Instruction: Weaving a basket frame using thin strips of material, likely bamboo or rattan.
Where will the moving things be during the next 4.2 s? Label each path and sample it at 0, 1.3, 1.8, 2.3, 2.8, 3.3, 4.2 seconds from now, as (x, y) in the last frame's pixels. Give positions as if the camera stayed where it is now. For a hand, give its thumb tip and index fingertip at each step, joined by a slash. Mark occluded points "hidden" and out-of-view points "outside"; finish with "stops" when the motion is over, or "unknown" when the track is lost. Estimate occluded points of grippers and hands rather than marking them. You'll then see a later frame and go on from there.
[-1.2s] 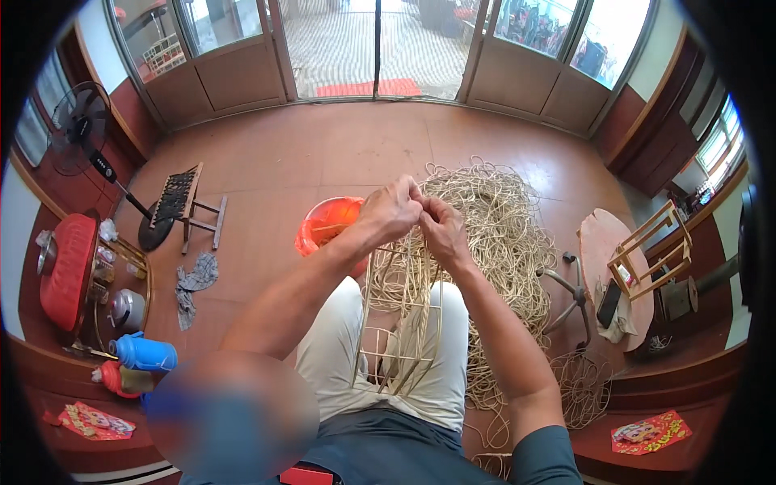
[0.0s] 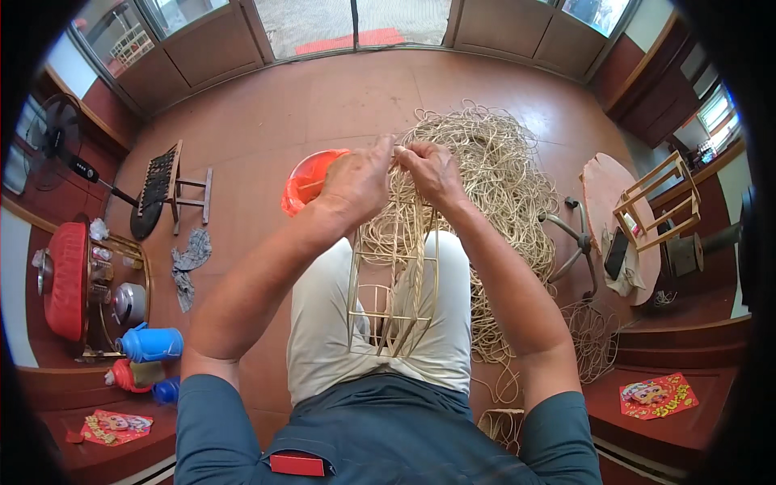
left hand: (387, 167)/(387, 146) (394, 256)/(380, 261) (383, 324)/(380, 323) (380, 335)/(382, 327) (376, 338)/(380, 325) stops
right hand: (398, 148)/(402, 160) (389, 148)/(391, 158) (386, 145)/(389, 156) (407, 150)/(409, 153) (445, 235)/(421, 236) (407, 224)/(379, 230) (395, 256)/(394, 234)

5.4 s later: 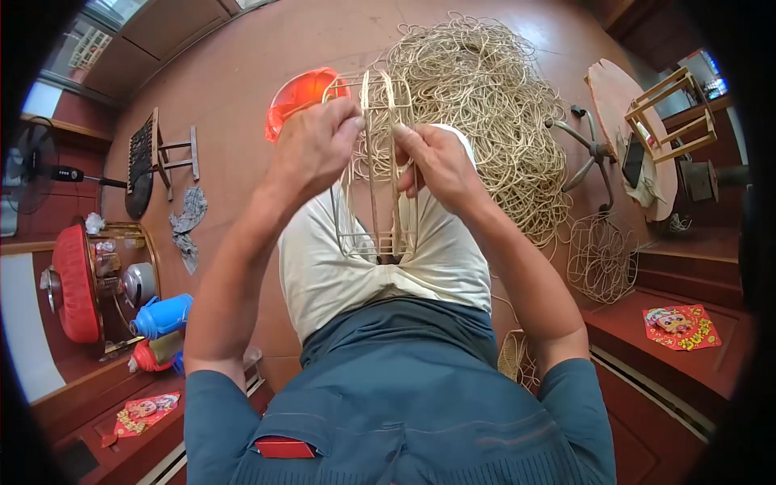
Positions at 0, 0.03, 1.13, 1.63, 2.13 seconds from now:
wire basket frame with twisted rattan strands: (372, 167) (371, 168) (355, 146) (364, 148) (357, 144)
left hand: (357, 121)/(354, 118) (357, 119)/(354, 119) (333, 179)/(336, 169) (329, 193)/(333, 179) (329, 202)/(332, 185)

